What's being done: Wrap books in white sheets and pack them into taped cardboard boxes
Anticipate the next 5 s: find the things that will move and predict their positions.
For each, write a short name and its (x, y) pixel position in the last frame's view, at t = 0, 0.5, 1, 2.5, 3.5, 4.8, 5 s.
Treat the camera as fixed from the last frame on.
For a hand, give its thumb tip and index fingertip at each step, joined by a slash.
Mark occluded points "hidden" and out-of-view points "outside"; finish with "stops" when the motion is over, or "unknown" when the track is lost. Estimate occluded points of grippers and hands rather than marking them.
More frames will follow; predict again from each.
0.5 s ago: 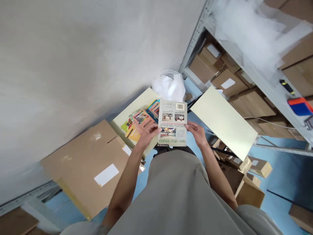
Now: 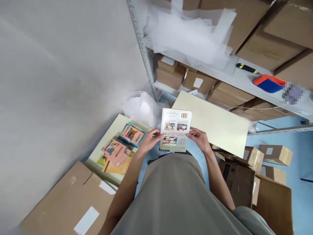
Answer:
gray and magenta paperback book: (175, 131) (202, 111) (210, 98) (227, 104) (220, 105) (221, 104) (219, 99)
left hand: (166, 135)/(163, 136) (191, 102)/(191, 106) (204, 99)/(198, 98) (218, 102)/(216, 106) (212, 104)/(206, 102) (208, 100)/(204, 98) (207, 99)/(200, 97)
right hand: (186, 134)/(186, 128) (218, 113)/(215, 112) (221, 102)/(217, 97) (236, 101)/(228, 102) (230, 104)/(222, 104) (230, 105)/(228, 98) (231, 102)/(230, 101)

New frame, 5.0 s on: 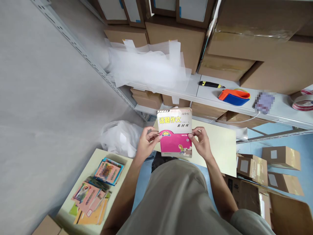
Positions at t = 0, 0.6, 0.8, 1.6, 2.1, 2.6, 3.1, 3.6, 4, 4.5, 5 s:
gray and magenta paperback book: (175, 133) (175, 129) (174, 130) (185, 128) (170, 135) (167, 127) stops
translucent white wrapping sheet: hidden hidden hidden hidden hidden hidden hidden hidden (157, 76) (155, 76) (165, 84)
left hand: (161, 135)/(159, 131) (163, 134)/(162, 135) (162, 131)/(161, 134) (180, 139)/(185, 138) (162, 133)/(161, 129) (160, 129)/(162, 126) (151, 105)/(153, 104) (149, 82)/(149, 75) (145, 74)/(148, 74) (139, 81)/(143, 80) (145, 84)/(148, 84)
right hand: (189, 134)/(191, 131) (188, 133)/(188, 133) (188, 131)/(186, 134) (177, 135)/(176, 133) (175, 135)/(176, 135) (167, 127)/(170, 128) (161, 113)/(164, 114) (153, 87)/(153, 83) (153, 87)/(157, 81) (163, 75)/(164, 80) (184, 83)/(187, 83)

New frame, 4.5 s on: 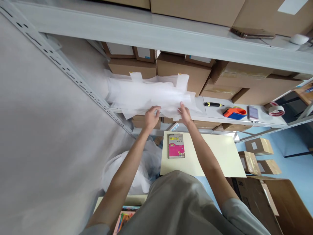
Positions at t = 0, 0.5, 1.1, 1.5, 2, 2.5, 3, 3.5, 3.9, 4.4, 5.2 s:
gray and magenta paperback book: (176, 146) (176, 146) (176, 146) (176, 146) (176, 146) (176, 146) (176, 146) (176, 146) (177, 144) (177, 144) (213, 152)
translucent white wrapping sheet: (171, 104) (181, 110) (180, 113) (197, 131) (211, 145) (212, 151) (211, 150) (207, 151) stops
left hand: (158, 111)/(162, 109) (165, 114)/(168, 113) (166, 125)/(169, 124) (180, 139)/(181, 138) (188, 151)/(190, 148) (190, 159)/(192, 156) (190, 159)/(192, 156) (195, 165)/(197, 164) (179, 153)/(180, 151) (174, 147)/(174, 150) (211, 157)/(207, 157)
right hand: (181, 103)/(177, 105) (198, 108)/(198, 106) (203, 116)/(205, 117) (214, 140)/(216, 142) (221, 153)/(221, 157) (220, 157)/(221, 161) (221, 158)/(220, 156) (209, 165)/(206, 161) (191, 158)/(189, 152) (179, 158)/(179, 153) (220, 155)/(217, 156)

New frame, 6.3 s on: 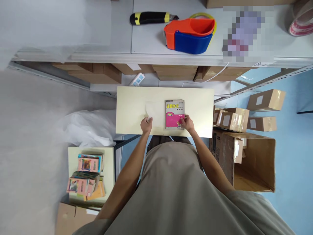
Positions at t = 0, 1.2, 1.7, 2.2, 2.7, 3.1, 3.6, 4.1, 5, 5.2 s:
gray and magenta paperback book: (175, 114) (175, 114) (174, 117) (139, 117) (125, 107) stops
translucent white wrapping sheet: (157, 114) (175, 114) (173, 117) (136, 116) (121, 106) stops
brown cardboard box with white labels: (73, 219) (73, 219) (73, 219) (73, 219) (73, 219) (73, 219) (73, 219) (73, 219) (73, 219) outside
left hand: (151, 118)/(151, 119) (169, 115)/(167, 115) (170, 118)/(167, 117) (133, 119)/(136, 118) (119, 108)/(121, 108) (120, 111)/(122, 105) (117, 130)/(117, 124) (111, 178)/(113, 173) (117, 219)/(106, 218) (116, 223)/(107, 218)
right hand: (181, 117)/(183, 117) (181, 116)/(183, 117) (178, 118)/(179, 121) (146, 116)/(149, 116) (134, 108)/(136, 111) (136, 106)/(136, 108) (132, 111)/(133, 108) (121, 155)/(123, 150) outside/(99, 231) outside

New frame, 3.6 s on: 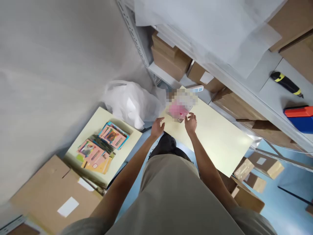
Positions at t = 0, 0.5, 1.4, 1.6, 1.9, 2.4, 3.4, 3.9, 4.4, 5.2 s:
brown cardboard box with white labels: (56, 196) (56, 196) (56, 196) outside outside outside (209, 183) (247, 168) (259, 161) (266, 150)
left hand: (164, 123)/(165, 118) (143, 168)/(144, 163) (104, 204)/(93, 197) (101, 208)/(94, 198) (76, 231)/(72, 218) unknown
right hand: (186, 117)/(188, 114) (168, 154)/(168, 149) (99, 224)/(104, 216) (96, 231)/(102, 221) outside/(98, 227) outside/(94, 226) (242, 180)/(241, 171) (255, 180)/(254, 175) (252, 179)/(260, 175) (264, 174)/(253, 167)

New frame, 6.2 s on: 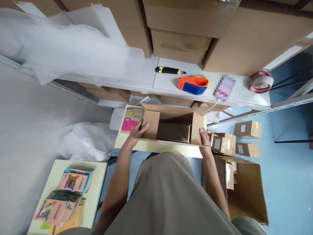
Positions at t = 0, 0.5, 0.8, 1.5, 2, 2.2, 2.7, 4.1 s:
left hand: (150, 123)/(149, 117) (139, 123)/(142, 115) (147, 136)/(146, 120) (154, 122)/(143, 100) (155, 122)/(154, 118) (155, 120)/(153, 118) (155, 121)/(149, 112) (180, 97)/(186, 88)
right hand: (201, 129)/(197, 124) (212, 134)/(209, 125) (204, 142)/(204, 127) (198, 125)/(217, 114) (197, 128)/(198, 124) (197, 127)/(198, 125) (198, 126)/(199, 124) (191, 94)/(194, 84)

